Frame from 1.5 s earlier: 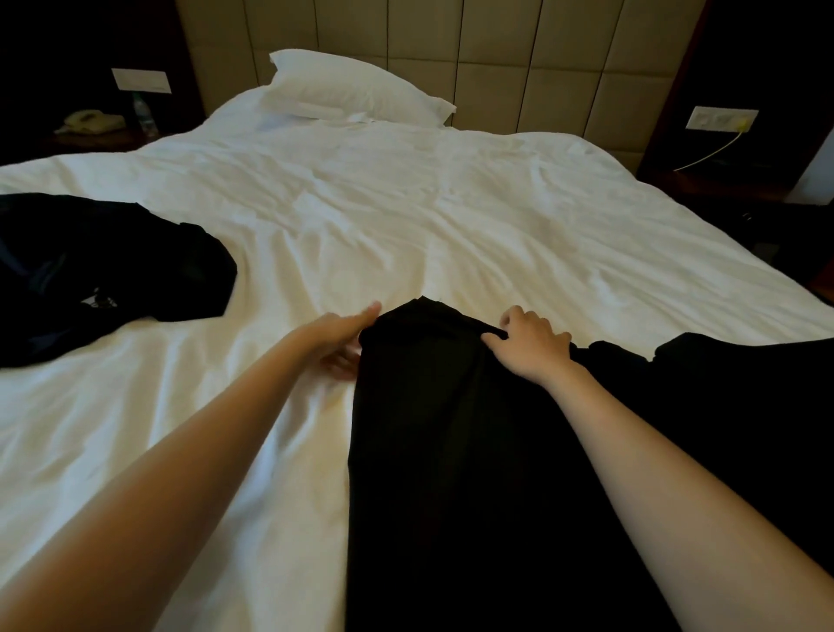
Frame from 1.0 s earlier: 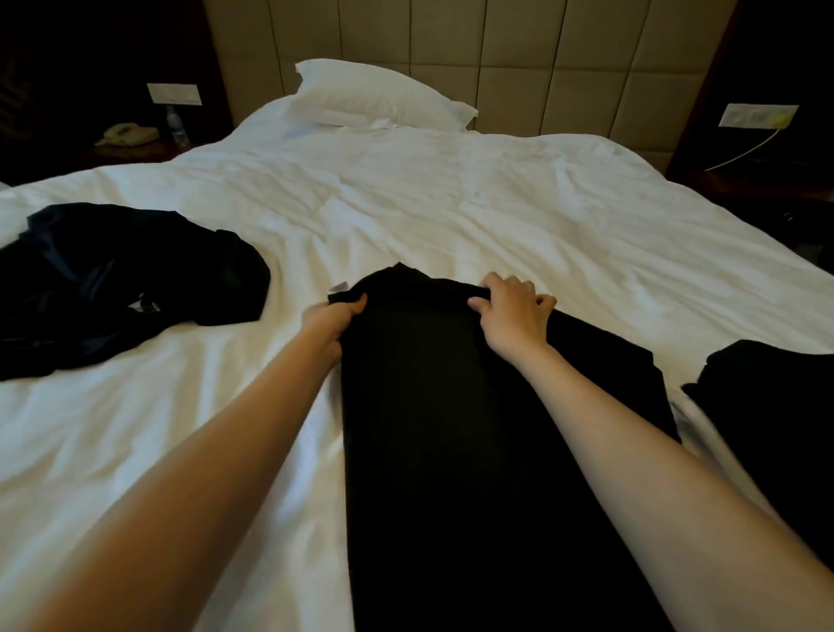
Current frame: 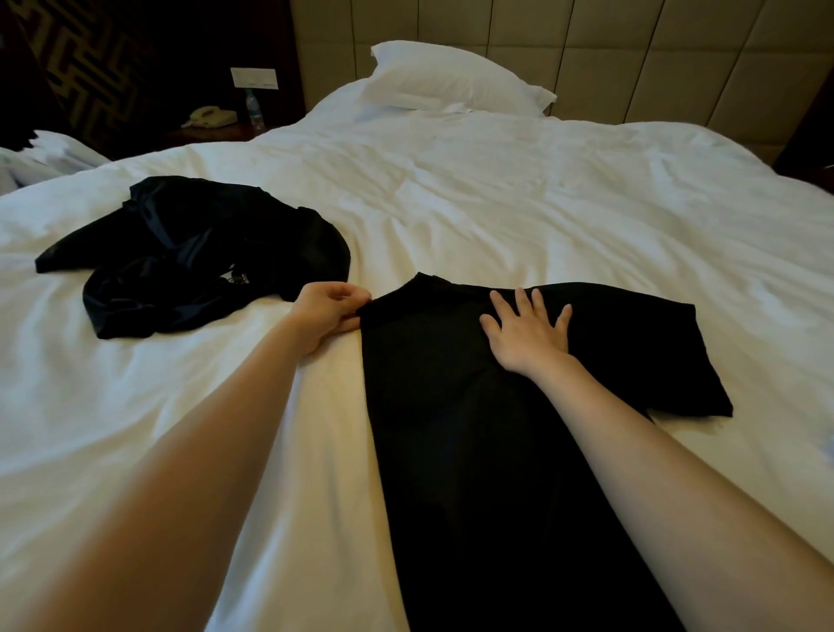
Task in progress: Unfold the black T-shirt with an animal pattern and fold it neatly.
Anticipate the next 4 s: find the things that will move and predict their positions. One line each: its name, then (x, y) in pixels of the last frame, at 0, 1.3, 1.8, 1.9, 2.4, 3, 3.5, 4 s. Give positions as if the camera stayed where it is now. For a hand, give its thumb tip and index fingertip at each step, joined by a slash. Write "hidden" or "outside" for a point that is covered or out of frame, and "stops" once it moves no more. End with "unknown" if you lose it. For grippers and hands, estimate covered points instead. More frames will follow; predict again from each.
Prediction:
black T-shirt with plain outer side: (495, 450) (494, 452) (520, 454) (523, 458) (524, 446) (524, 449) (540, 466) (541, 492)
left hand: (364, 294)/(370, 298) (390, 273)/(410, 250) (519, 305)/(508, 292) (528, 303)/(507, 307) (544, 267)/(535, 274) (555, 286)/(536, 280) (622, 341)/(616, 318) (603, 365)/(590, 341)
right hand: (486, 312)/(497, 289) (523, 302)/(524, 267) (654, 327)/(693, 335) (656, 337)/(691, 346) (686, 297)/(698, 310) (673, 307)/(691, 336) (671, 386)/(722, 395) (732, 425)/(745, 426)

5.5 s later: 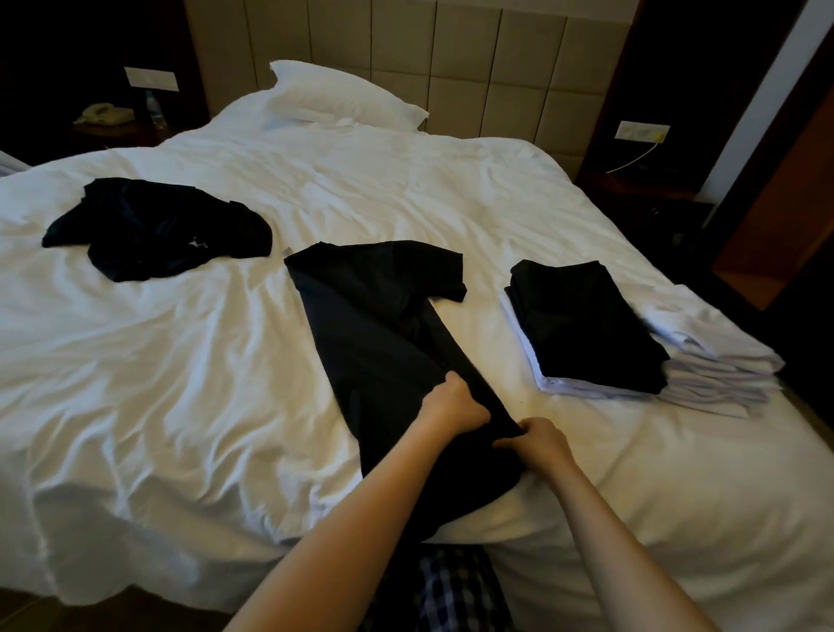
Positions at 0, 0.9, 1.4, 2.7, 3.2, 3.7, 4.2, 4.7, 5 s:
black T-shirt with plain outer side: (397, 358) (409, 375) (415, 370) (400, 367) (408, 378) (398, 384) (403, 390) (396, 389) (398, 385)
left hand: (485, 409)/(452, 374) (425, 315)/(409, 305) (415, 278)/(408, 290) (428, 408)/(423, 378) (393, 456)/(345, 425) (392, 505)/(364, 482) (367, 537)/(387, 546) (348, 551)/(381, 523) (364, 525)/(370, 509)
right hand: (495, 441)/(503, 443) (457, 346)/(457, 355) (459, 353)/(468, 366) (498, 411)/(512, 431) (503, 425)/(515, 456) (497, 451)/(512, 486) (516, 469)/(503, 452) (521, 494)/(500, 475) (519, 450)/(506, 426)

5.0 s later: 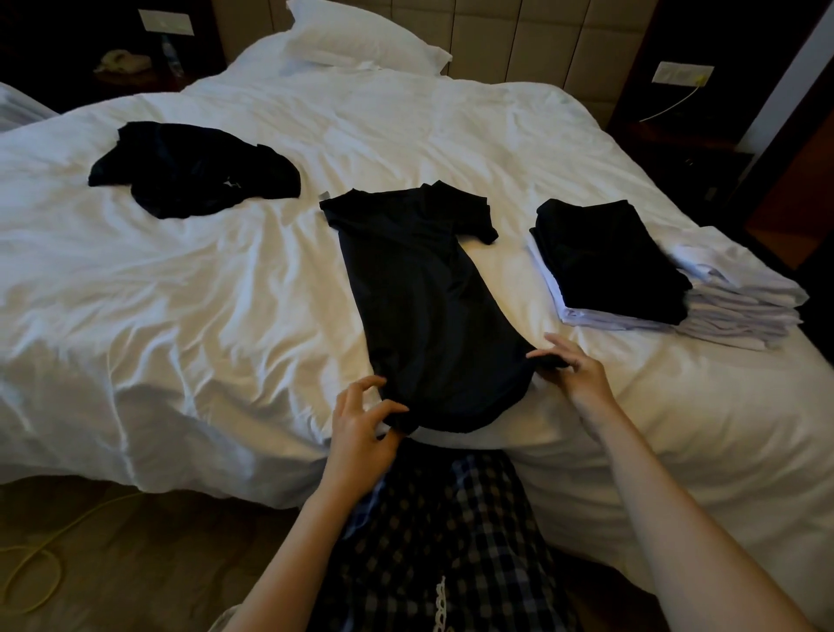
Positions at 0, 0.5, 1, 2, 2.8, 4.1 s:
black T-shirt with plain outer side: (430, 306) (420, 290) (418, 286) (426, 293) (420, 286) (405, 280)
left hand: (400, 424)/(405, 411) (391, 356)/(394, 350) (379, 345)/(380, 363) (402, 264)/(399, 240) (448, 210)/(440, 198) (361, 216)/(329, 183)
right hand: (540, 368)/(529, 346) (521, 322)/(518, 331) (498, 316)/(514, 341) (460, 252)/(469, 271) (475, 210)/(465, 206) (403, 211)/(416, 192)

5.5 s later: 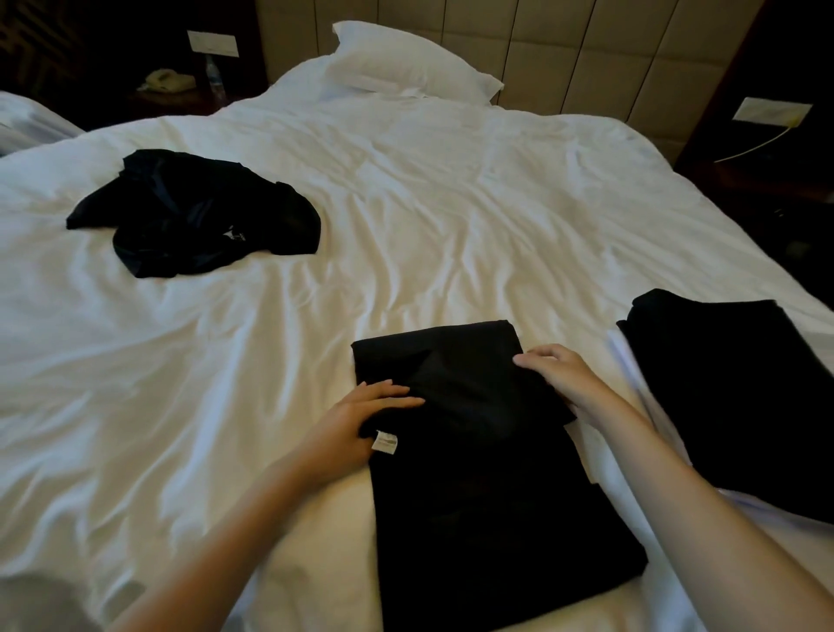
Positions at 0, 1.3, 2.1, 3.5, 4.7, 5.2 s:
black T-shirt with plain outer side: (482, 469) (476, 463) (476, 467) (508, 530) (493, 518) (495, 532)
left hand: (394, 437)/(430, 400) (351, 396)/(346, 390) (373, 329)/(369, 349) (375, 558)/(426, 557) (455, 534)/(379, 471) (422, 576)/(409, 569)
right hand: (511, 358)/(519, 359) (518, 365)/(522, 371) (486, 324)/(495, 335) (612, 475)/(587, 479) (547, 469)/(588, 461) (567, 529)/(585, 524)

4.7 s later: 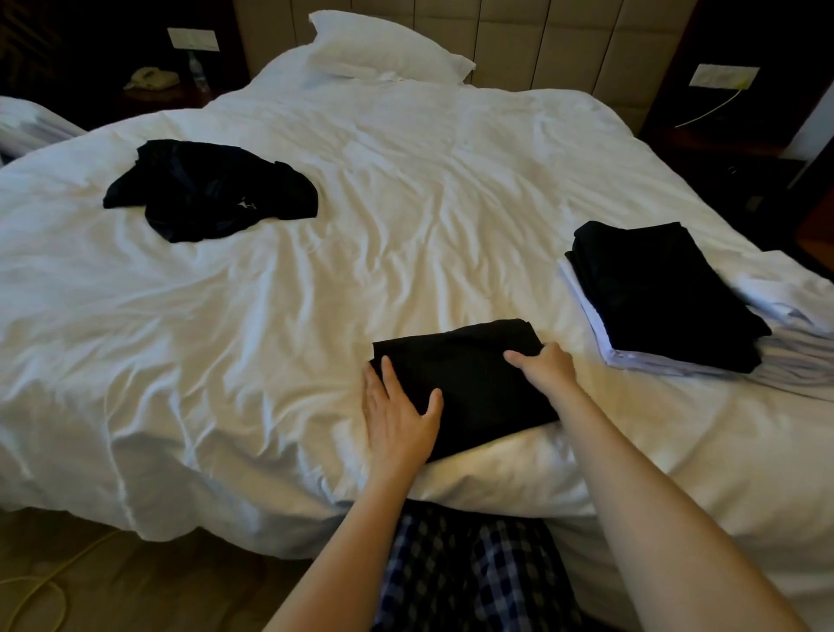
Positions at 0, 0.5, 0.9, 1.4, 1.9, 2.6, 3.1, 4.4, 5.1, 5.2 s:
black T-shirt with plain outer side: (467, 384) (468, 394) (472, 421) (473, 419) (568, 334) (792, 231) (817, 280) (831, 277) (826, 294) (826, 294)
left hand: (438, 386)/(382, 354) (416, 415)/(408, 420) (382, 414)/(391, 405) (447, 430)/(443, 418) (521, 328)/(520, 321) (717, 215)/(722, 208) (754, 279)/(710, 248) (748, 294)/(736, 255) (484, 281)/(476, 242) (455, 292)/(446, 250)
right hand: (505, 351)/(539, 349) (518, 384)/(536, 390) (528, 430)/(526, 435) (525, 406)/(512, 410) (618, 329)/(618, 316) (825, 258)/outside (816, 319)/outside (797, 298)/(832, 270) (540, 281)/(543, 249) (505, 294)/(505, 262)

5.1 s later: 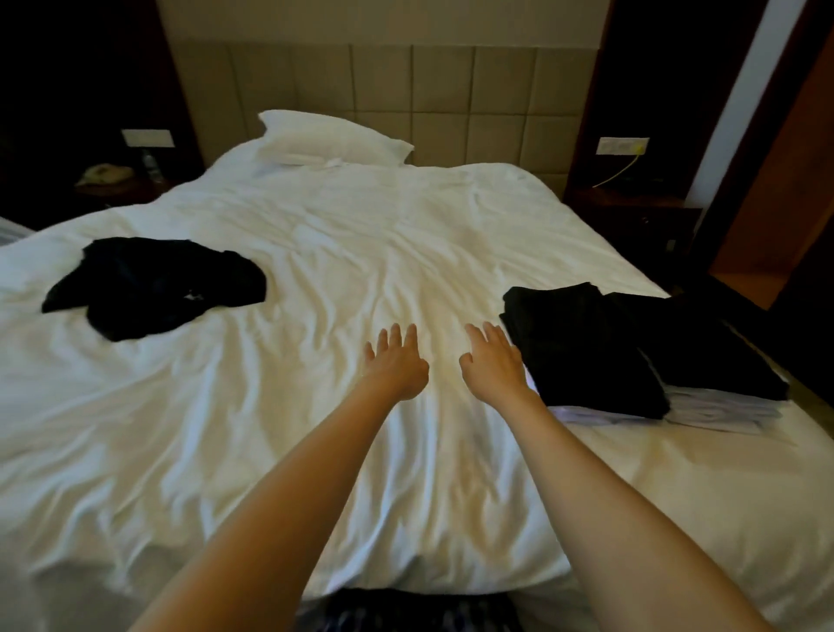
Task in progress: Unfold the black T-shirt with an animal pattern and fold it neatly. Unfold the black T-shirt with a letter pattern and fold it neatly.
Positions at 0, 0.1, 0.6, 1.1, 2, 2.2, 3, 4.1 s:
black T-shirt with white letter print: (172, 289) (172, 289) (172, 289) (172, 289) (178, 289) (185, 301) (219, 370) (295, 493)
left hand: (418, 356)/(408, 320) (392, 368)/(382, 329) (261, 377)/(245, 341) (225, 373)/(214, 346) (183, 337)/(195, 332) (196, 361)/(216, 354) (281, 468)/(279, 469) (334, 388)/(340, 370)
right hand: (468, 351)/(469, 320) (439, 366)/(437, 335) (309, 377)/(307, 350) (266, 364)/(266, 348) (267, 359)/(265, 344) (267, 360)/(267, 345) (308, 374)/(304, 340) (424, 499)/(437, 488)

